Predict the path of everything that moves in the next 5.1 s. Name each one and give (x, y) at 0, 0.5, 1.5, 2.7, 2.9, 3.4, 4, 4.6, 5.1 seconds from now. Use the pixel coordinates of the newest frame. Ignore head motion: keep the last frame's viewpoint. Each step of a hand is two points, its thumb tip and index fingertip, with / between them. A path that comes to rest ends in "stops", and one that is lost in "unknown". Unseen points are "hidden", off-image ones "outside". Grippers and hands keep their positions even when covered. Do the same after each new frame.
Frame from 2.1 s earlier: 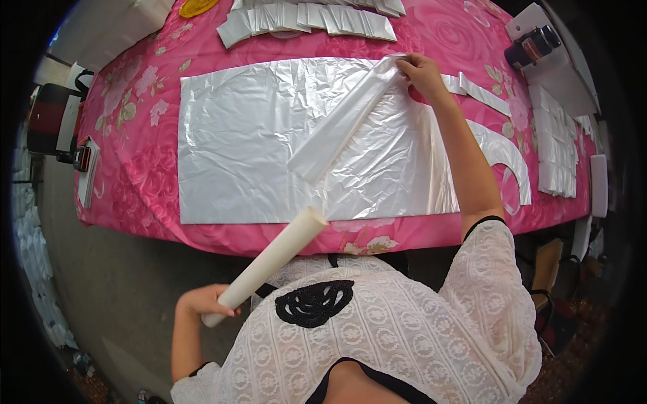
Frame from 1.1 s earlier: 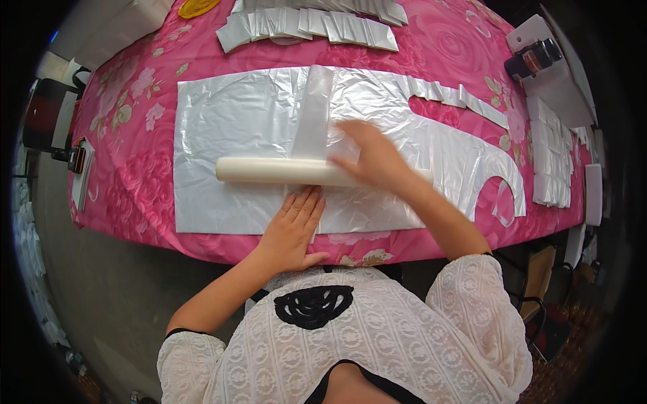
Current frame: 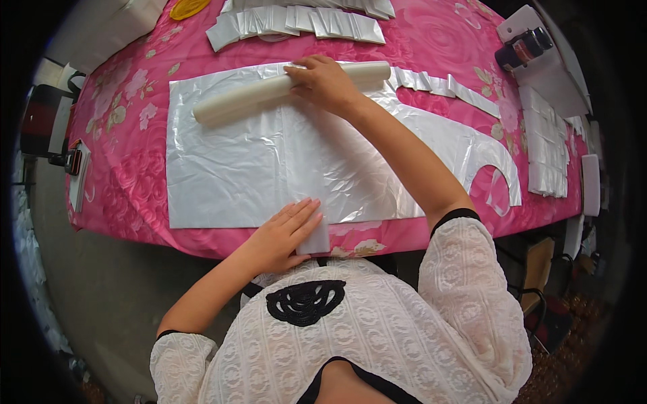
white plastic apron: (304, 162) (305, 167) (301, 146) (294, 155) (294, 156) (301, 155) (311, 153) (262, 264) (342, 54)
left hand: (307, 256)/(321, 215) (298, 246)/(316, 220) (309, 192)/(300, 152) (295, 170)/(267, 146) (295, 167)/(259, 140) (312, 176)/(296, 132) (318, 183)/(284, 131) (257, 255)/(266, 256) (263, 218)/(262, 197)
right hand: (298, 91)/(287, 72) (332, 206)/(308, 188) (319, 159)/(317, 128) (311, 155)/(322, 163) (311, 155)/(322, 163) (311, 155)/(321, 161) (328, 170)/(335, 153) (246, 263)/(237, 226) (356, 69)/(357, 67)

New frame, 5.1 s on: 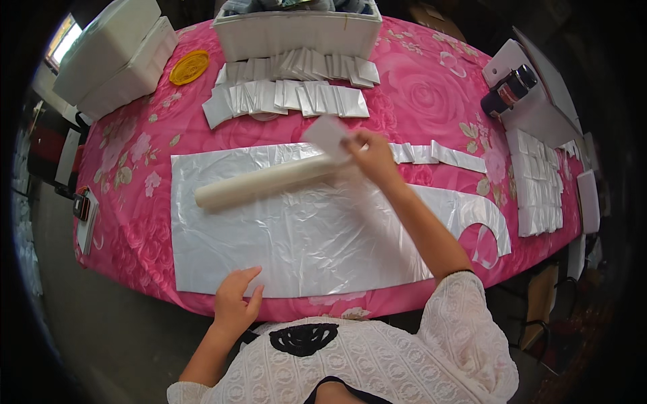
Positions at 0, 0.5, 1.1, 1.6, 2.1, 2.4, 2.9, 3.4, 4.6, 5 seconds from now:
white plastic tube: (286, 177) (286, 177) (316, 239) (364, 240) (387, 253) (369, 243) stops
white plastic apron: (329, 135) (359, 104) stops
white plastic apron: (315, 220) (315, 220) (315, 220) (353, 217) (334, 228) (294, 216) (295, 222) (297, 222) (289, 217) (289, 219)
left hand: (260, 288)/(259, 271) (267, 286)/(266, 267) (327, 269)/(310, 227) (373, 274)/(375, 239) (336, 252)/(337, 250) (224, 240)/(227, 239) (291, 242)/(296, 217) (351, 247)/(352, 213) (358, 243)/(355, 210) (354, 242)/(349, 205)
right hand: (342, 148)/(344, 145) (354, 121)/(364, 106) (348, 290)/(342, 260) (488, 214)/(489, 208) (353, 305)/(356, 293) (361, 309)/(384, 301) (369, 319)/(380, 314) (365, 224)/(377, 237) (215, 291)/(205, 248) (379, 252)/(371, 227)

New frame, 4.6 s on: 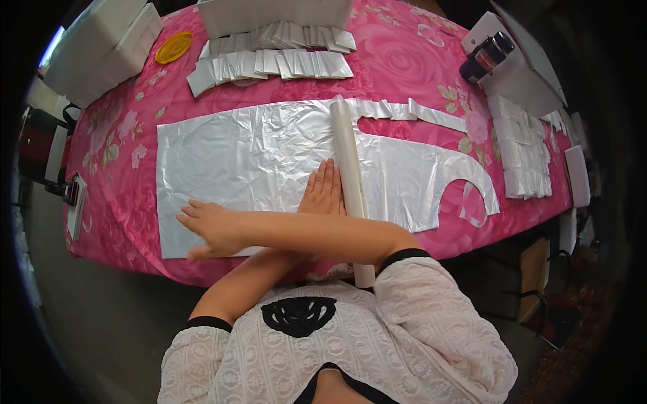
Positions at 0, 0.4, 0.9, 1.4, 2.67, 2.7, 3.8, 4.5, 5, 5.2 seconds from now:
white plastic tube: (353, 190) (353, 192) (233, 211) (174, 215) (254, 201) (253, 203) (252, 268) (290, 201) (316, 185) (381, 140)
white plastic apron: (268, 177) (268, 179) (228, 191) (177, 200) (256, 182) (255, 184) (303, 176) (288, 178) (283, 194) (283, 195)
left hand: (339, 201)/(333, 167) (334, 197)/(326, 159) (180, 254)/(168, 228) (206, 280)/(168, 261) (242, 241)/(257, 244) (243, 244)/(258, 248) (218, 331)/(235, 327) (282, 265)/(286, 225) (308, 282)/(301, 231) (299, 281)/(299, 228)
right hand: (197, 254)/(186, 212) (360, 206)/(349, 179) (243, 224)/(228, 211) (162, 219)/(147, 195) (233, 206)/(242, 196) (233, 205)/(242, 195) (337, 110)/(337, 112) (304, 117)/(304, 118) (333, 191)/(327, 166) (386, 159)/(388, 136)

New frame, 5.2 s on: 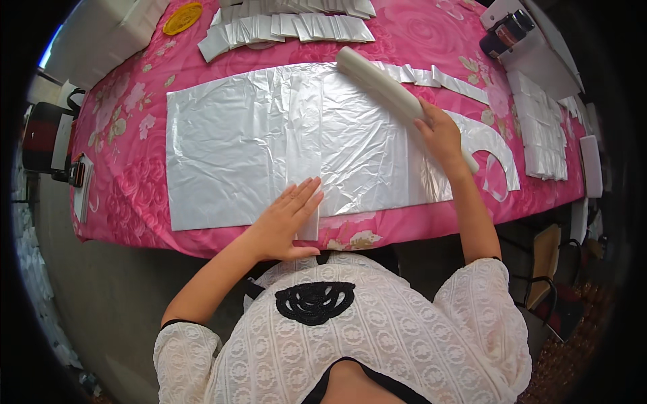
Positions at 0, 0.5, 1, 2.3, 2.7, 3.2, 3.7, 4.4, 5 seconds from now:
white plastic tube: (407, 105) (318, 123) (315, 86) stops
white plastic apron: (305, 158) (305, 170) (305, 173) (300, 138) (308, 152) (302, 154) (305, 154) (272, 258) (350, 29)
left hand: (320, 251)/(322, 194) (309, 252)/(323, 213) (297, 251)/(311, 232) (301, 184)/(300, 150) (297, 190)/(308, 170) (298, 170)/(280, 142) (332, 183)/(303, 132) (259, 254)/(270, 252) (266, 225)/(260, 201)
right hand: (412, 125)/(414, 101) (338, 128)/(323, 109) (334, 197)/(305, 183) (321, 163)/(307, 138) (334, 171)/(312, 160) (321, 155)/(328, 163) (320, 157)/(330, 164) (250, 242)/(245, 209) (356, 36)/(359, 39)

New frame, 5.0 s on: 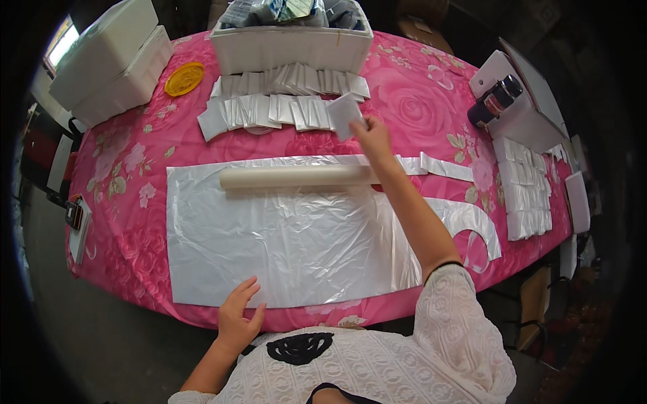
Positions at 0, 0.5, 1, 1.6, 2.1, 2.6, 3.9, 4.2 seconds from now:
white plastic tube: (308, 177) (308, 180) (346, 243) (372, 250) (356, 245) stops
white plastic apron: (313, 230) (313, 230) (313, 230) (346, 242) (280, 224) (284, 226) (286, 228) (292, 230)
left hand: (262, 307)/(257, 287) (271, 299)/(268, 278) (358, 296)/(362, 258) (376, 286)/(366, 251) (187, 246)/(186, 235) (199, 277)/(210, 270) (338, 251)/(340, 218) (342, 253)/(343, 219)
right hand: (350, 123)/(353, 124) (360, 195)/(359, 172) (411, 234)/(411, 215) (394, 263)/(398, 256) (359, 319)/(377, 308) (359, 319)/(375, 313) (352, 169)/(354, 177) (469, 146)/(461, 137)

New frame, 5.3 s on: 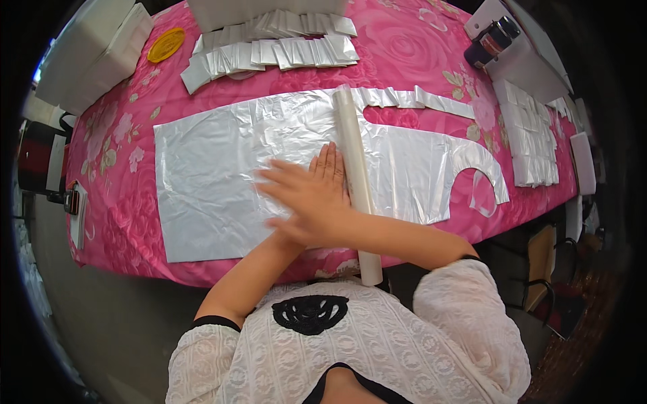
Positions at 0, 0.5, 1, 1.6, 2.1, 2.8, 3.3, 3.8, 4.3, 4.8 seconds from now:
white plastic tube: (358, 183) (324, 188) (213, 207) (174, 214) (247, 201) (271, 240) (265, 268) (284, 233) (303, 187) (377, 132)
white plastic apron: (265, 174) (315, 172) (201, 191) (159, 197) (242, 178) (280, 217) (334, 154) (306, 179) (302, 172) (298, 186)
left hand: (339, 185)/(337, 151) (249, 185)/(241, 151) (206, 284)/(188, 260) (196, 309)/(205, 260) (235, 281)/(259, 256) (248, 294)/(272, 293) (235, 330)/(248, 318) (244, 245)/(247, 218) (310, 275)/(308, 227) (307, 278)/(309, 226)
right hand: (273, 223)/(258, 186) (302, 243)/(286, 216) (230, 215)/(208, 191) (145, 199)/(154, 183) (223, 183)/(233, 165) (305, 136)/(304, 142) (372, 94)/(373, 98) (324, 104)/(327, 104) (330, 92)/(336, 89) (394, 155)/(393, 131)

